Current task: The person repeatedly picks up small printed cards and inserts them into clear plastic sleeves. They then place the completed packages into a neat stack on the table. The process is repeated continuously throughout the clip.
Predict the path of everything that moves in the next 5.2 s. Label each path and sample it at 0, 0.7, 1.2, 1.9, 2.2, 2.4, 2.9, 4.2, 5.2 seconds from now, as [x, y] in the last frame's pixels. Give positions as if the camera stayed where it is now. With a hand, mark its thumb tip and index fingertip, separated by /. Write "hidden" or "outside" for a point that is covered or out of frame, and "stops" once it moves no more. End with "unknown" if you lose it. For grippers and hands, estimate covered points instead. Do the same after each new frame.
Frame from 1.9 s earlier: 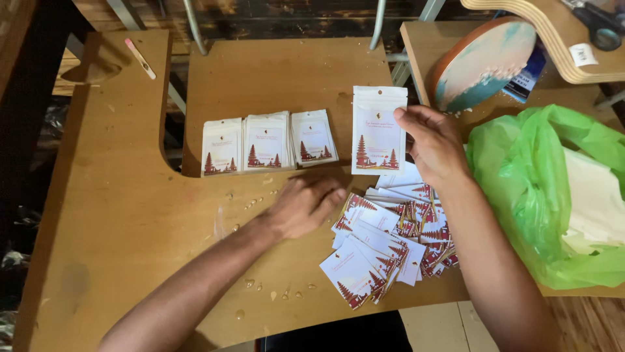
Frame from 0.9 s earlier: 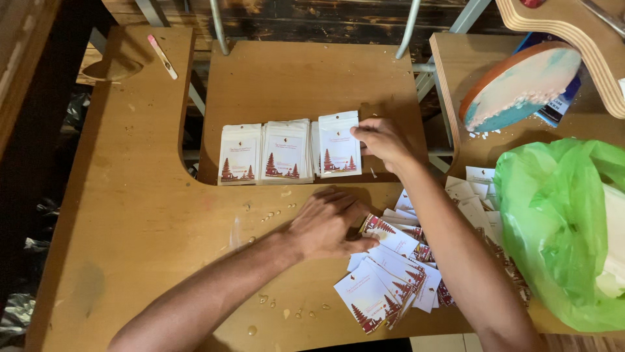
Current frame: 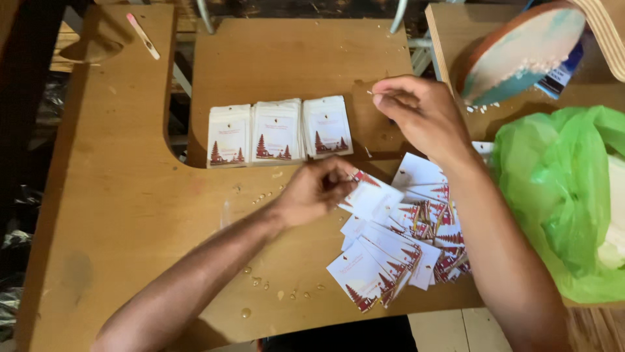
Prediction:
white card with red temple print: [371, 198] [371, 197] [371, 196] [370, 197] [372, 196] [372, 194] [369, 144] hidden [381, 174]
clear plastic sleeve with white back: outside outside outside outside outside [455, 145] [362, 171] [358, 152] [342, 174]
left hand: [351, 193]/[353, 179] [344, 186]/[345, 179] [353, 184]/[350, 182] [353, 185]/[349, 181] [353, 183]/[349, 182] [350, 181]/[348, 179] [329, 157]/[333, 149] [345, 170]/[310, 130] [373, 204]/[358, 149]
right hand: [377, 103]/[374, 90] [391, 183]/[382, 166] outside outside outside [486, 167]/[506, 143] [382, 179]/[385, 177] [389, 164]/[387, 172] [382, 175]/[376, 181]

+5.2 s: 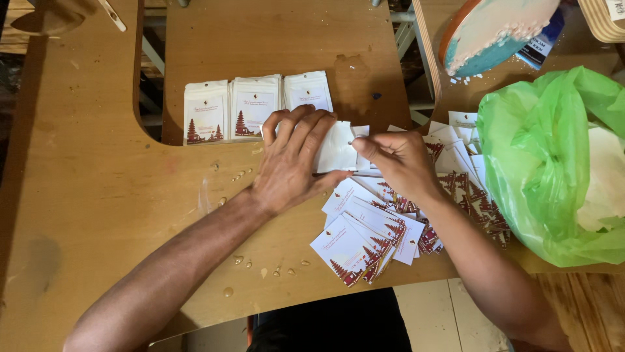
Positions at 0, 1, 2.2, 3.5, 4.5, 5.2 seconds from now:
white card with red temple print: [359, 143] [373, 121] [370, 135] [359, 150] [366, 139] [358, 145]
clear plastic sleeve with white back: [320, 146] [313, 137] [313, 141] [315, 149] [331, 135] [331, 139]
left hand: [352, 174]/[334, 115] [342, 161]/[318, 109] [345, 167]/[325, 113] [349, 174]/[340, 120] [319, 129]/[294, 99] [335, 144]/[322, 127]
right hand: [362, 147]/[357, 154] [382, 132]/[390, 121] [381, 141]/[389, 125] [357, 147]/[364, 117] [358, 141]/[364, 141] [358, 144]/[374, 160]

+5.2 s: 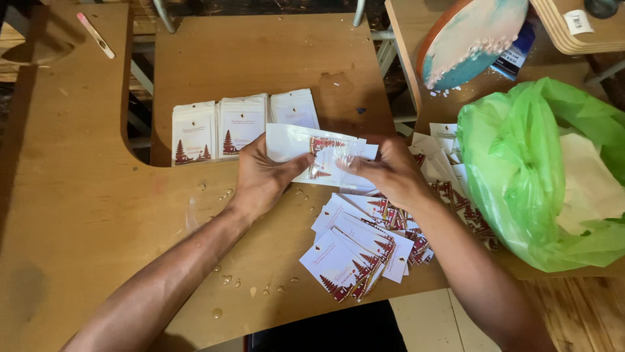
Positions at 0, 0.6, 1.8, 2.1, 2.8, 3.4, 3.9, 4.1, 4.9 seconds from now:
white card with red temple print: [343, 160] [337, 158] [321, 161] [320, 158] [314, 162] [311, 158] [339, 175] [337, 198] [336, 201]
clear plastic sleeve with white back: [316, 155] [318, 155] [323, 161] [320, 158] [324, 162] [321, 156] [342, 168] [339, 191] [336, 194]
left hand: [320, 160]/[307, 144] [319, 162]/[307, 147] [319, 164]/[310, 153] [318, 163]/[309, 152] [317, 166]/[310, 153] [314, 153]/[309, 146] [283, 137]/[301, 142] [294, 148]/[309, 155] [322, 171]/[319, 176]
right hand: [342, 160]/[358, 174] [339, 164]/[343, 166] [338, 168]/[349, 179] [344, 163]/[357, 175] [336, 158]/[353, 173] [354, 148]/[361, 164] [361, 147]/[360, 151] [348, 164]/[348, 171] [337, 171]/[340, 179]

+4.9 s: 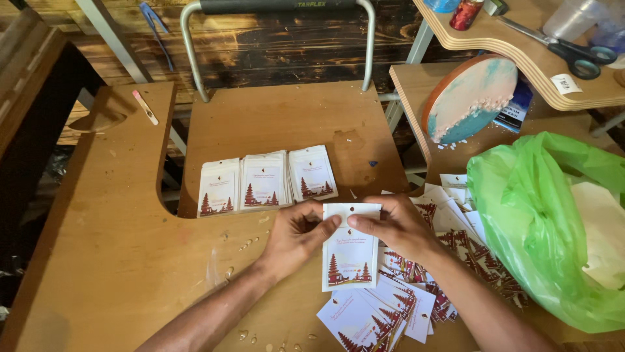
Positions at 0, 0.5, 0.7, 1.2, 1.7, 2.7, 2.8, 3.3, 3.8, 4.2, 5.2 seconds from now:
white card with red temple print: [350, 253] [349, 258] [348, 258] [347, 260] [341, 248] [342, 244] [342, 244] [334, 229] [372, 175] [340, 155] [312, 179]
clear plastic sleeve with white back: [350, 246] [349, 250] [348, 250] [348, 252] [341, 240] [342, 236] [341, 236] [333, 221] [373, 168] [339, 149] [312, 176]
left hand: [335, 223]/[333, 228] [337, 223]/[331, 229] [336, 221]/[330, 229] [335, 223]/[331, 227] [329, 215]/[325, 221] [323, 212]/[322, 221] [322, 211]/[322, 222] [308, 199]/[314, 207] [346, 235]/[338, 214] [363, 271]/[352, 232] [364, 269]/[350, 235]
right hand: [350, 224]/[353, 231] [351, 224]/[352, 233] [350, 222]/[353, 233] [344, 222]/[358, 239] [344, 217]/[356, 233] [347, 207]/[360, 227] [347, 204]/[360, 225] [358, 210]/[353, 209] [400, 160]/[394, 153] [363, 138]/[359, 134] [328, 164]/[328, 163]

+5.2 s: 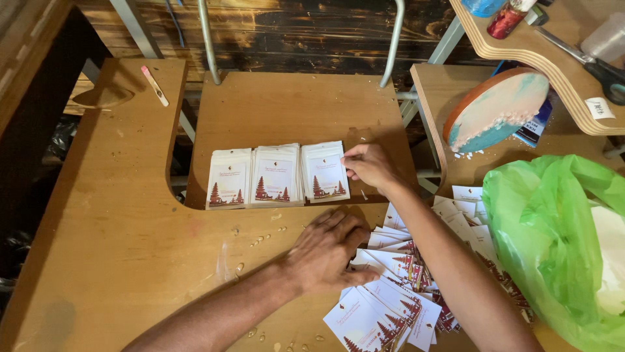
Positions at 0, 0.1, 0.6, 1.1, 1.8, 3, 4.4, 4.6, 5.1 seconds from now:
clear plastic sleeve with white back: hidden hidden hidden hidden [624, 256] [347, 198] [344, 225] stops
left hand: [377, 274]/[364, 239] [377, 274]/[364, 239] [371, 267]/[365, 238] [372, 263]/[366, 240] [371, 262]/[367, 241] [343, 199]/[342, 230] [373, 252]/[363, 199] [369, 250]/[359, 201] [366, 245]/[362, 205]
right hand: [342, 161]/[342, 159] [343, 160]/[342, 158] [390, 148]/[388, 139] outside outside [358, 224]/[356, 209] [368, 233]/[369, 240] [368, 229]/[368, 239] [373, 225]/[375, 232]

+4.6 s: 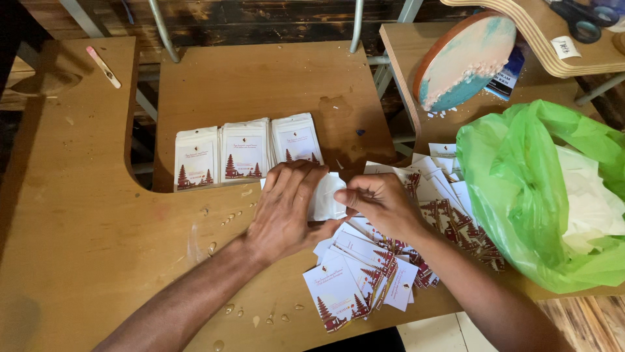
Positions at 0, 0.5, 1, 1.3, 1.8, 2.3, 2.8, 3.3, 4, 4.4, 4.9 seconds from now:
clear plastic sleeve with white back: [314, 195] [309, 195] [292, 179] [293, 178] [295, 182] [295, 183] [294, 182] [296, 183] [294, 189] stops
white card with red temple print: [333, 291] [333, 291] [332, 291] [330, 272] [362, 169] [362, 168] [357, 175] [358, 179] [352, 185] stops
left hand: [341, 216]/[325, 166] [338, 211]/[328, 170] [324, 193]/[301, 149] [321, 194]/[302, 149] [325, 201]/[304, 151] [327, 203]/[307, 153] [327, 204]/[306, 154] [328, 207]/[307, 153] [331, 209]/[318, 158] stops
right hand: [340, 196]/[341, 206] [343, 191]/[347, 198] [331, 309]/[323, 249] [321, 289]/[314, 241] [378, 167]/[385, 167] [375, 164]/[383, 161] [368, 182]/[368, 162] [371, 182]/[366, 170] [367, 186]/[366, 182] [360, 183]/[382, 208] [353, 186]/[371, 205]

